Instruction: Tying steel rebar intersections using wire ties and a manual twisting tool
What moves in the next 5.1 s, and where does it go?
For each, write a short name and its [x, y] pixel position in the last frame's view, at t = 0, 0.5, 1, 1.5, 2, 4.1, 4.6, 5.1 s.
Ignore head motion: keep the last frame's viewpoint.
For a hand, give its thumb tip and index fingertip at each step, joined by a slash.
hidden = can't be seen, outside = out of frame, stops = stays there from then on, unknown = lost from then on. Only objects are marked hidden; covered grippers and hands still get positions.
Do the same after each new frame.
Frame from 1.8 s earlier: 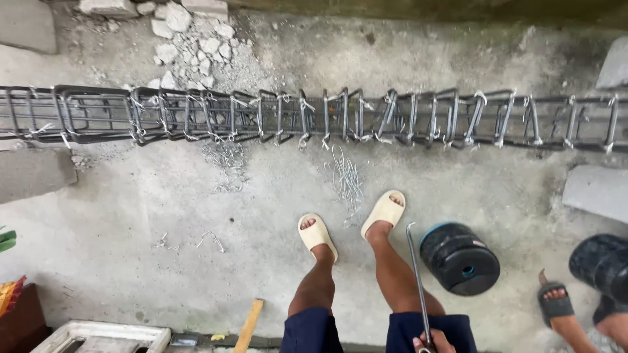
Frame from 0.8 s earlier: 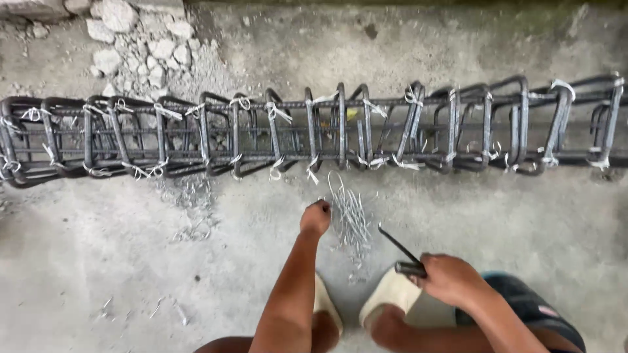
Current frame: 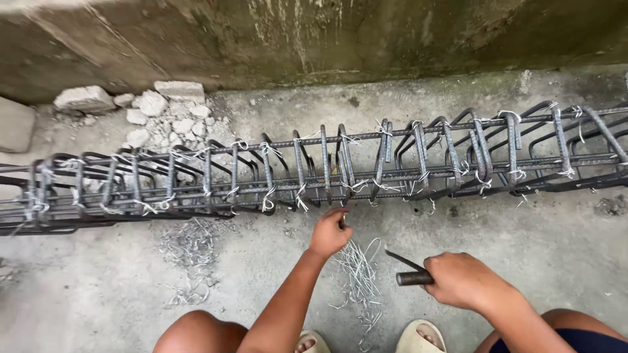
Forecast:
T-shaped metal twisting tool: [414, 267] [401, 251] [383, 233] [384, 246] [376, 243] hidden hidden [377, 250]
looped silver wire tie: [342, 222] [347, 229] [348, 238] [370, 267] [369, 263] hidden hidden hidden
left hand: [345, 226]/[345, 222] [341, 225]/[348, 217] [343, 223]/[361, 236] [374, 277]/[369, 277] [371, 275]/[369, 265] unknown
right hand: [432, 283]/[442, 286] [418, 263]/[430, 261] [391, 243]/[389, 237] [381, 256]/[395, 264] [377, 256]/[386, 258] [400, 264]/[402, 263] [400, 256]/[408, 256] [391, 257]/[397, 251]

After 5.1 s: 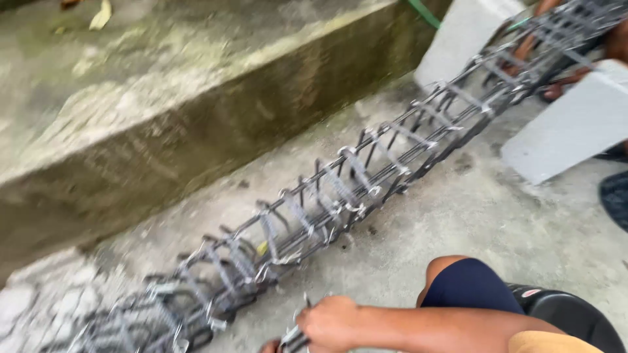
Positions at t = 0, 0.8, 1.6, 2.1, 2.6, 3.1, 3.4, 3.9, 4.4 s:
T-shaped metal twisting tool: [296, 336] outside [309, 350] outside outside outside [227, 266] [227, 212] [217, 241]
looped silver wire tie: hidden [281, 337] [290, 336] outside outside outside outside outside outside
left hand: [279, 341]/[280, 334] [274, 340]/[284, 333] [282, 340]/[289, 334] outside outside outside outside/[202, 351] outside outside
right hand: [311, 335]/[314, 324] outside/[300, 319] outside/[323, 337] outside/[314, 349] [286, 317]/[282, 328] outside [277, 301]/[288, 311] [265, 264]/[275, 277] [256, 292]/[269, 301]

